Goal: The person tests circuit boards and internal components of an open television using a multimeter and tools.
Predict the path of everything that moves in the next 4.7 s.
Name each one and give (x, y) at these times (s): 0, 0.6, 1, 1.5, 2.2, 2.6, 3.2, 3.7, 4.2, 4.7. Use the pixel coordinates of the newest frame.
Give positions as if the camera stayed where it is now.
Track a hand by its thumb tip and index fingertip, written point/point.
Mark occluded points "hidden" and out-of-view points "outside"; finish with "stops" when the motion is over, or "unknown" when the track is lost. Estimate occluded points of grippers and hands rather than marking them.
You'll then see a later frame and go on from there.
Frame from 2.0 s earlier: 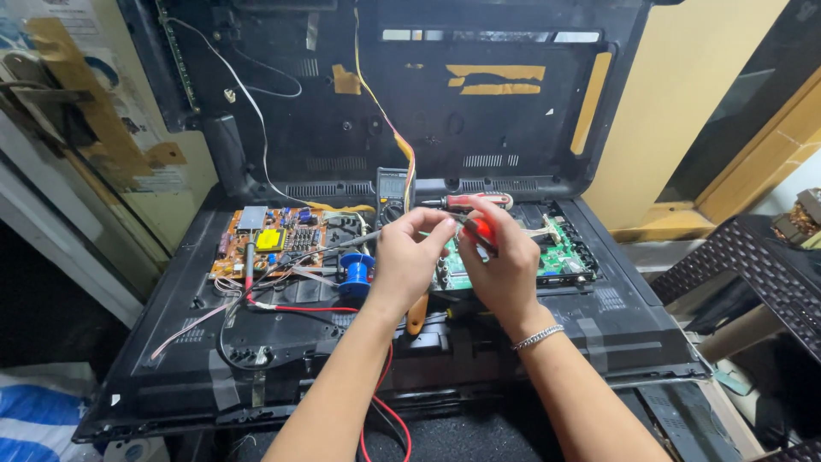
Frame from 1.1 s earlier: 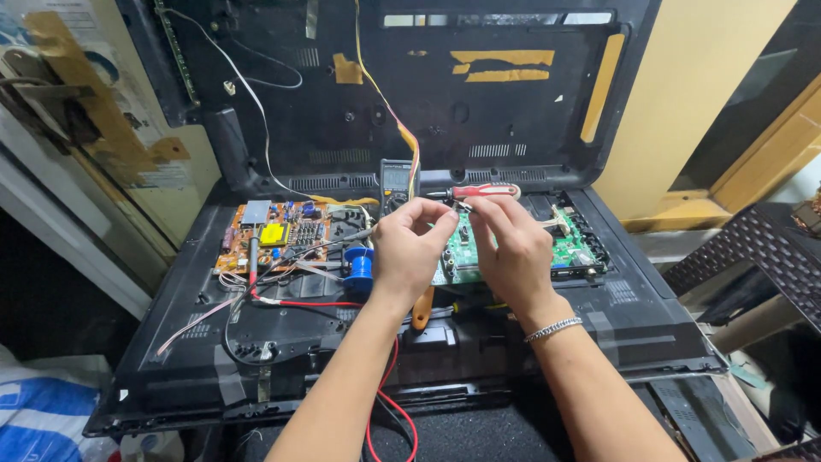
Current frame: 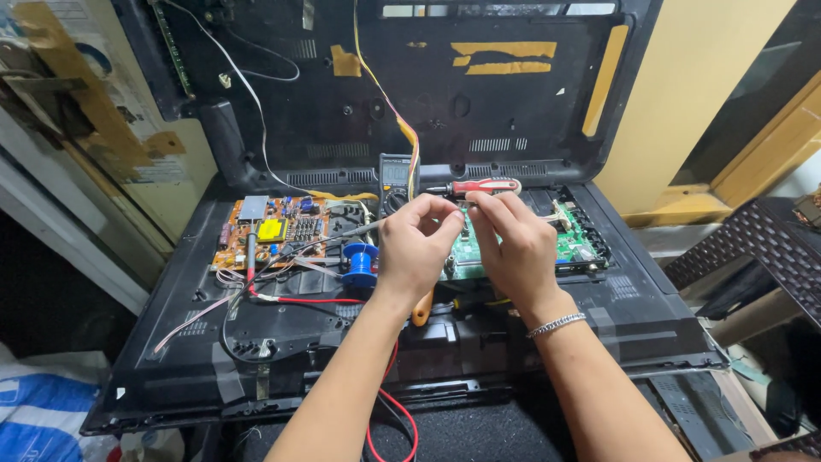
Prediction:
red-handled cutting pliers: (518, 231) (569, 260) (566, 263) (565, 267) hidden hidden (562, 280) stops

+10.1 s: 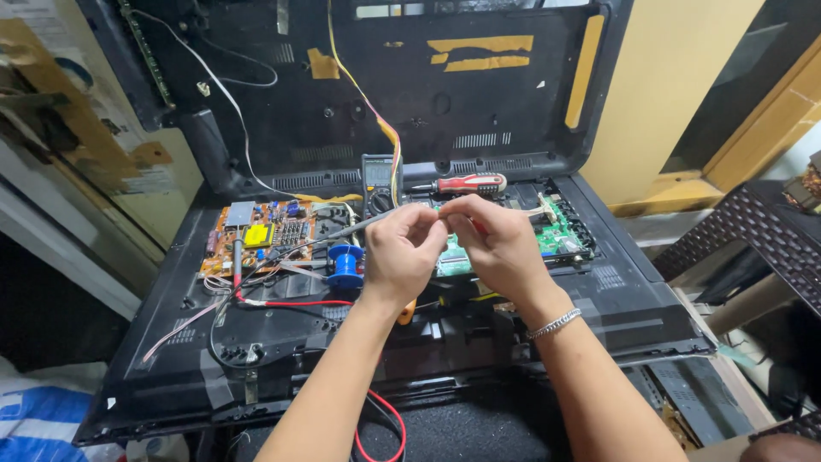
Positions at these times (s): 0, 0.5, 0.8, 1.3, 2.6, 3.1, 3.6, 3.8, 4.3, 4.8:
red-handled cutting pliers: (480, 227) (478, 223) (478, 226) (478, 226) (478, 227) (481, 227) (484, 230) (484, 229) (541, 265) (544, 263)

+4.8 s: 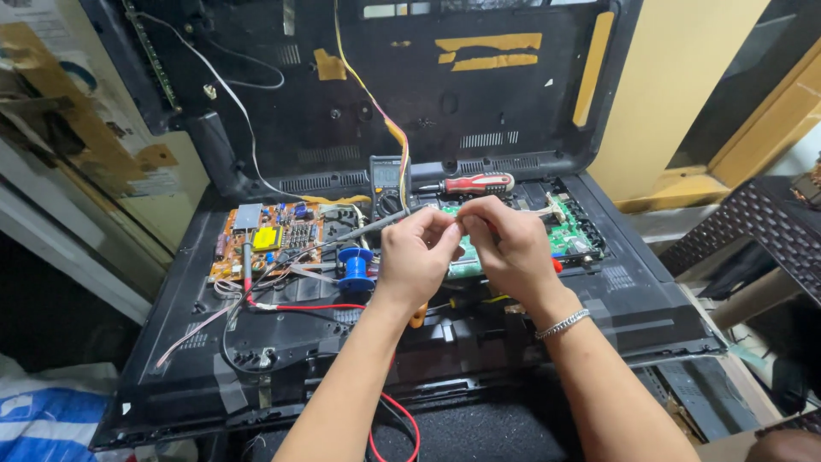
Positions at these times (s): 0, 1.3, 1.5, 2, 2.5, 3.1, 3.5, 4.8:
red-handled cutting pliers: (557, 266) (491, 228) (555, 266) (493, 229) stops

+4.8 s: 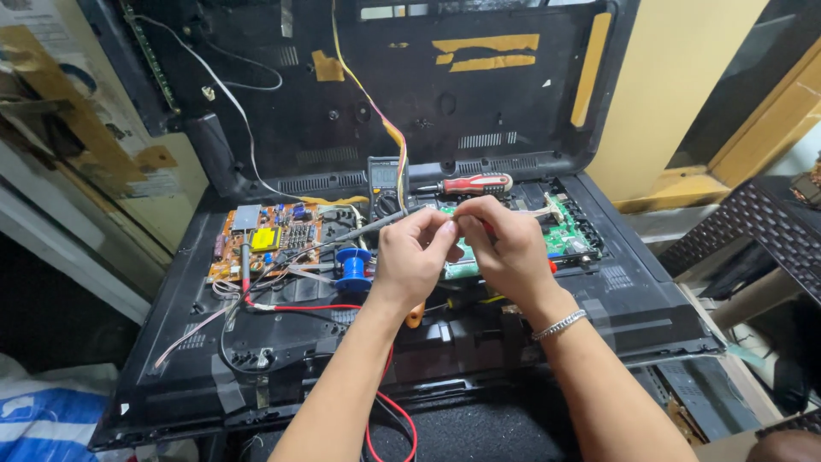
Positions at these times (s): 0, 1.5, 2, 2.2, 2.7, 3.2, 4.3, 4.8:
red-handled cutting pliers: (489, 230) (560, 269) (567, 272) (552, 262) stops
tiny electronic component with wire leads: (454, 218) (455, 219) (432, 206) (436, 208) (446, 209) (444, 209) stops
left hand: (453, 224)/(460, 230) (453, 225)/(451, 225) (425, 206)/(433, 207) (434, 213)/(432, 207) (443, 217)/(442, 211) (440, 215)/(442, 211) (435, 215)/(444, 214) (433, 213)/(445, 218)
right hand: (463, 219)/(462, 212) (471, 213)/(473, 206) (493, 208)/(486, 190) (470, 213)/(458, 189) (463, 208)/(465, 196) (467, 203)/(463, 192) (459, 208)/(458, 197) (460, 207)/(459, 197)

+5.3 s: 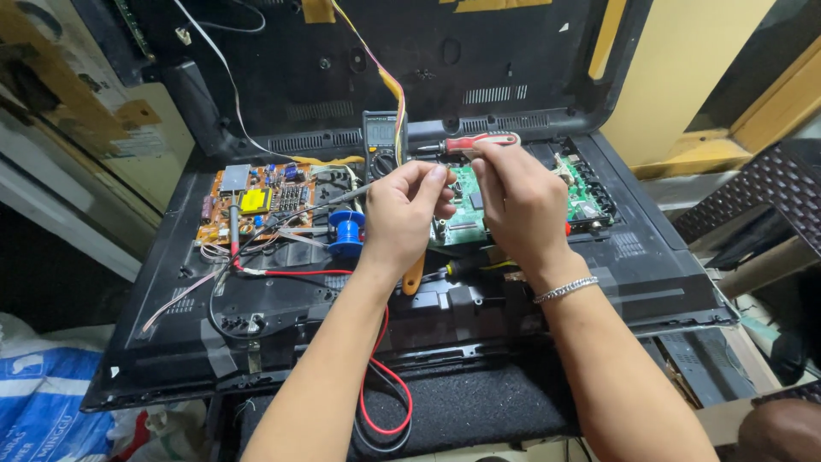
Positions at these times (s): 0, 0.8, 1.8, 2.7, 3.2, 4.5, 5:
red-handled cutting pliers: (567, 228) (578, 225) (570, 228) (567, 224) (568, 227) (608, 238) (587, 360)
left hand: (440, 169)/(453, 177) (439, 170)/(448, 177) (437, 171)/(446, 179) (438, 167)/(451, 184) (437, 166)/(450, 181) (343, 131)/(354, 134) (281, 145)/(300, 148)
right hand: (473, 163)/(471, 149) (472, 171)/(477, 152) (476, 169)/(470, 143) (473, 162)/(470, 145) (473, 161)/(472, 143) (521, 157)/(525, 140) outside

